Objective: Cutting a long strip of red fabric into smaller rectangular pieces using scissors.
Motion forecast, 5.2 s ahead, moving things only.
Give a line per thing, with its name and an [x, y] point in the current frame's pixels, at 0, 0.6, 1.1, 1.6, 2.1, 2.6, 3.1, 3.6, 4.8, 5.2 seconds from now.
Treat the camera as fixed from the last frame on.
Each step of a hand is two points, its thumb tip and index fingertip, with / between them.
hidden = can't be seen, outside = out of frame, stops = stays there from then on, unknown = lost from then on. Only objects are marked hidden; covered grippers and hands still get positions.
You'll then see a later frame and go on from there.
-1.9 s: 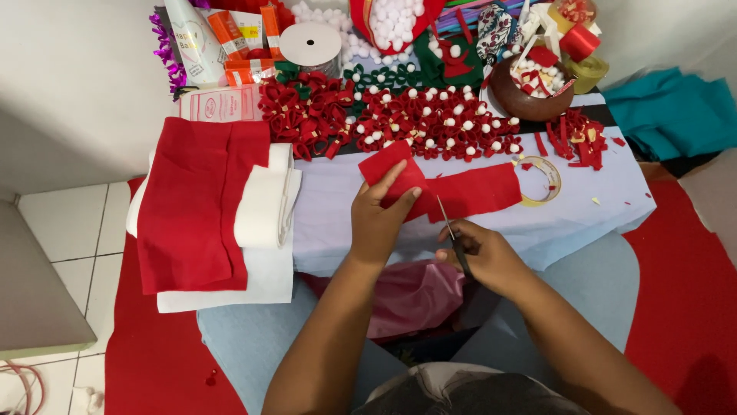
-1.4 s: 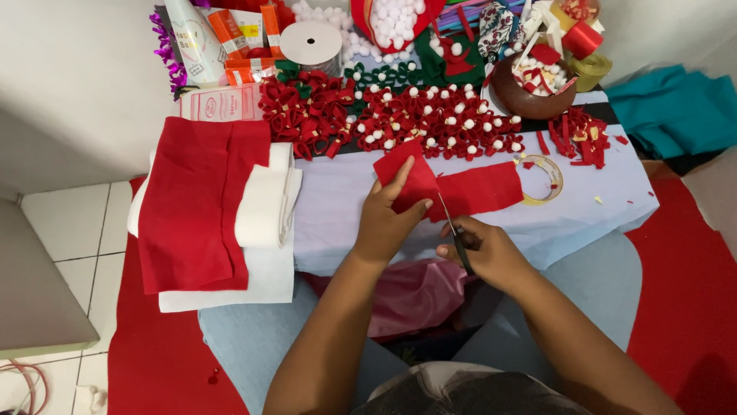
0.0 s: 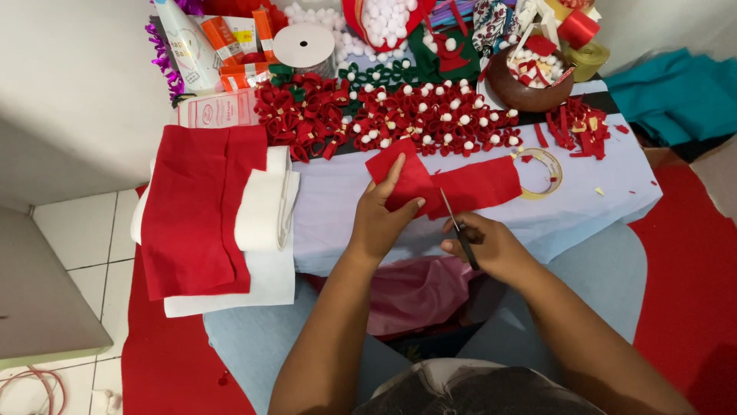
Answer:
black-handled scissors: [458, 231] [459, 223] [459, 220] [471, 224] [472, 239] [454, 220] [449, 217] stops
small red fabric rectangle: [402, 179] [418, 184] [415, 185] [410, 181] [387, 175] [399, 183] [404, 184] stops
left hand: [420, 202]/[402, 155] [434, 210]/[419, 162] [432, 210]/[417, 164] [426, 206]/[408, 158] [404, 191]/[387, 156] [417, 195]/[397, 159] [420, 197]/[401, 161] [422, 198]/[402, 160] stops
right hand: [439, 246]/[444, 235] [442, 239]/[448, 229] [440, 236]/[446, 227] [452, 239]/[458, 235] [460, 254]/[464, 257] [433, 235]/[440, 229] [432, 231]/[436, 229] [429, 229]/[434, 226] stops

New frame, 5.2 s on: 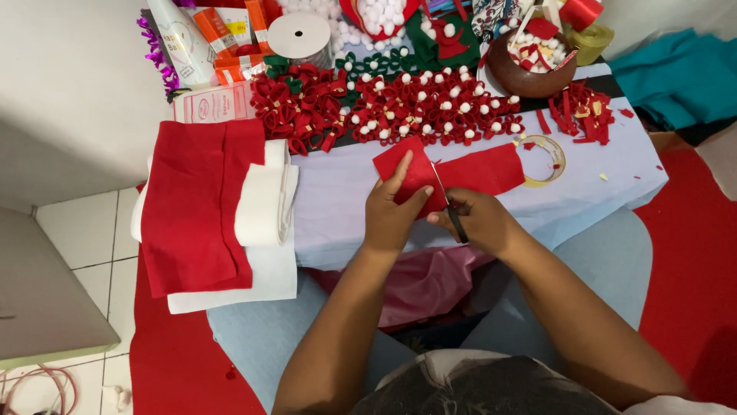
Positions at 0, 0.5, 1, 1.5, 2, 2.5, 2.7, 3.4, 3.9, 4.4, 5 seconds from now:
black-handled scissors: [449, 206] [450, 205] [455, 203] [453, 200] [455, 201] [456, 200] [457, 200] [456, 197] [454, 197] [455, 192] [454, 189]
small red fabric rectangle: [409, 178] [410, 177] [417, 178] [416, 178] [418, 178] [419, 179] [418, 179] [417, 179] [418, 180] [424, 183] [425, 184]
left hand: [427, 191]/[407, 154] [426, 191]/[407, 155] [433, 195]/[414, 156] [433, 195]/[414, 156] [433, 196]/[416, 158] [435, 197]/[417, 158] [435, 196]/[417, 157] [435, 196]/[417, 158] [436, 198]/[418, 158] [439, 200]/[423, 161] [437, 200]/[425, 161]
right hand: [428, 217]/[439, 218] [427, 215]/[438, 217] [433, 213]/[446, 218] [430, 211]/[440, 214] [432, 209]/[445, 215] [431, 209]/[445, 215] [433, 209]/[446, 214] [432, 208]/[447, 215] [432, 209]/[447, 213] [432, 199]/[446, 208] [432, 195]/[446, 204]

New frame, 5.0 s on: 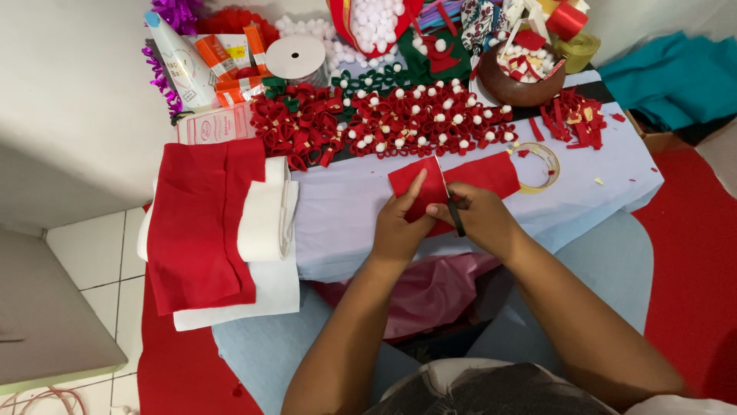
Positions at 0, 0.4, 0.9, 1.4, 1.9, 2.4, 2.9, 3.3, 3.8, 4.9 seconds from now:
black-handled scissors: [449, 199] [457, 195] [453, 200] [451, 199] [472, 224] [452, 246] [438, 254] [438, 260] [445, 181] [489, 132]
small red fabric rectangle: [421, 196] [421, 196] [424, 198] [425, 198] [399, 188] [363, 178] [347, 176] [363, 175] [409, 206] [414, 183]
left hand: [433, 211]/[420, 173] [434, 210]/[419, 174] [436, 213]/[425, 175] [435, 213]/[425, 175] [403, 197]/[402, 171] [362, 185]/[344, 158] [351, 179]/[322, 154] [391, 187]/[353, 152] [405, 216]/[365, 173] [401, 187]/[408, 164]
right hand: [428, 207]/[443, 214] [433, 204]/[443, 206] [432, 207]/[448, 213] [431, 209]/[446, 215] [456, 202]/[462, 232] [434, 249]/[436, 258] [416, 266]/[417, 263] [422, 262]/[422, 251] [422, 200]/[429, 169] [465, 160]/[463, 127]

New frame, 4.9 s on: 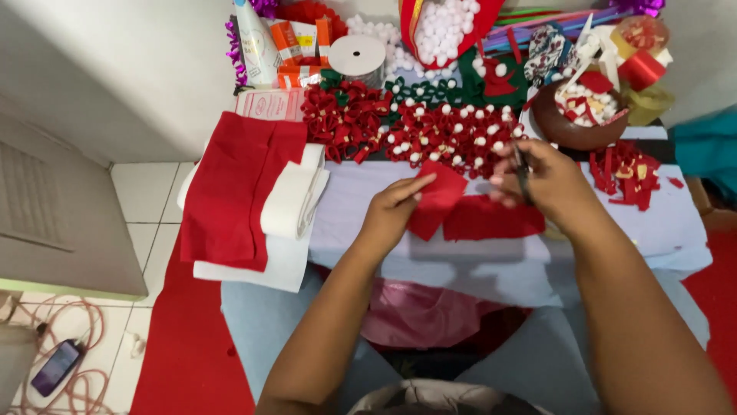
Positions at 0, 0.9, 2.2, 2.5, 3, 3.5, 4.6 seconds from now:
black-handled scissors: [521, 167] [501, 228] [474, 317] [474, 318] [500, 201] [491, 220] [468, 258]
small red fabric rectangle: [435, 199] [412, 196] [413, 202] [413, 202] [408, 198] [400, 197] [431, 228]
left hand: [422, 201]/[433, 180] [407, 197]/[411, 177] [402, 203]/[418, 186] [410, 202]/[416, 185] [407, 202]/[407, 177] [401, 199]/[401, 176] [436, 233]/[435, 209]
right hand: [489, 190]/[496, 157] [494, 246]/[478, 220] [477, 330]/[463, 304] [476, 339]/[453, 309] [492, 211]/[483, 173] [474, 232]/[478, 205] [451, 268]/[456, 252]

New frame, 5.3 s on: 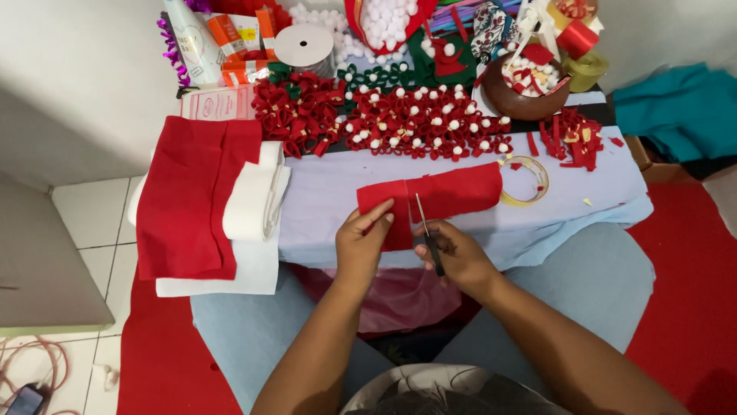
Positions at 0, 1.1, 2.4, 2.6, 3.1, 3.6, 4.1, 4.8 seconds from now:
left hand: [389, 218]/[390, 199] [399, 227]/[384, 198] [398, 227]/[382, 198] [396, 225]/[378, 196] [408, 231]/[385, 195] stops

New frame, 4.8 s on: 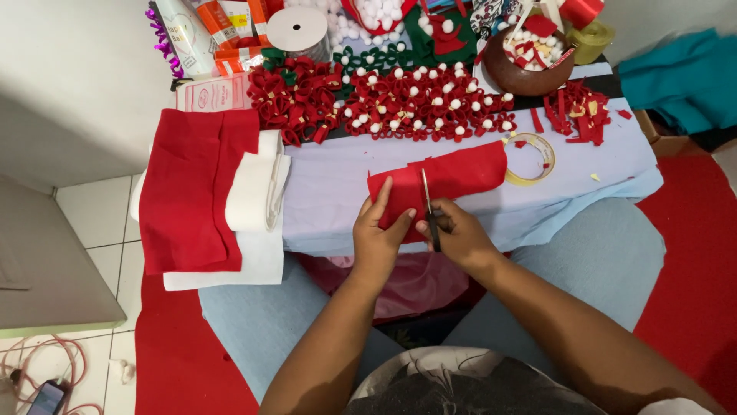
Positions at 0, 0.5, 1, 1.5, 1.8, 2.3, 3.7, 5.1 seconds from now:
black-handled scissors: [430, 212] [430, 215] [431, 214] [433, 209] [450, 200] [475, 191] [469, 194] [446, 162]
small red fabric rectangle: [397, 206] [399, 208] [399, 208] [406, 210] [403, 209] [428, 230] [413, 210] [373, 186]
left hand: [411, 214]/[388, 180] [416, 217]/[392, 182] [415, 217]/[391, 182] [421, 221]/[400, 184] [407, 216]/[379, 173] [434, 237]/[399, 169] [421, 220]/[414, 184] [375, 162]/[379, 160]
right hand: [416, 223]/[418, 217] [412, 223]/[417, 216] [415, 222]/[419, 213] [418, 217]/[423, 210] [436, 202]/[431, 198] [440, 208]/[462, 172] [439, 213]/[462, 182] [438, 186]/[432, 156]

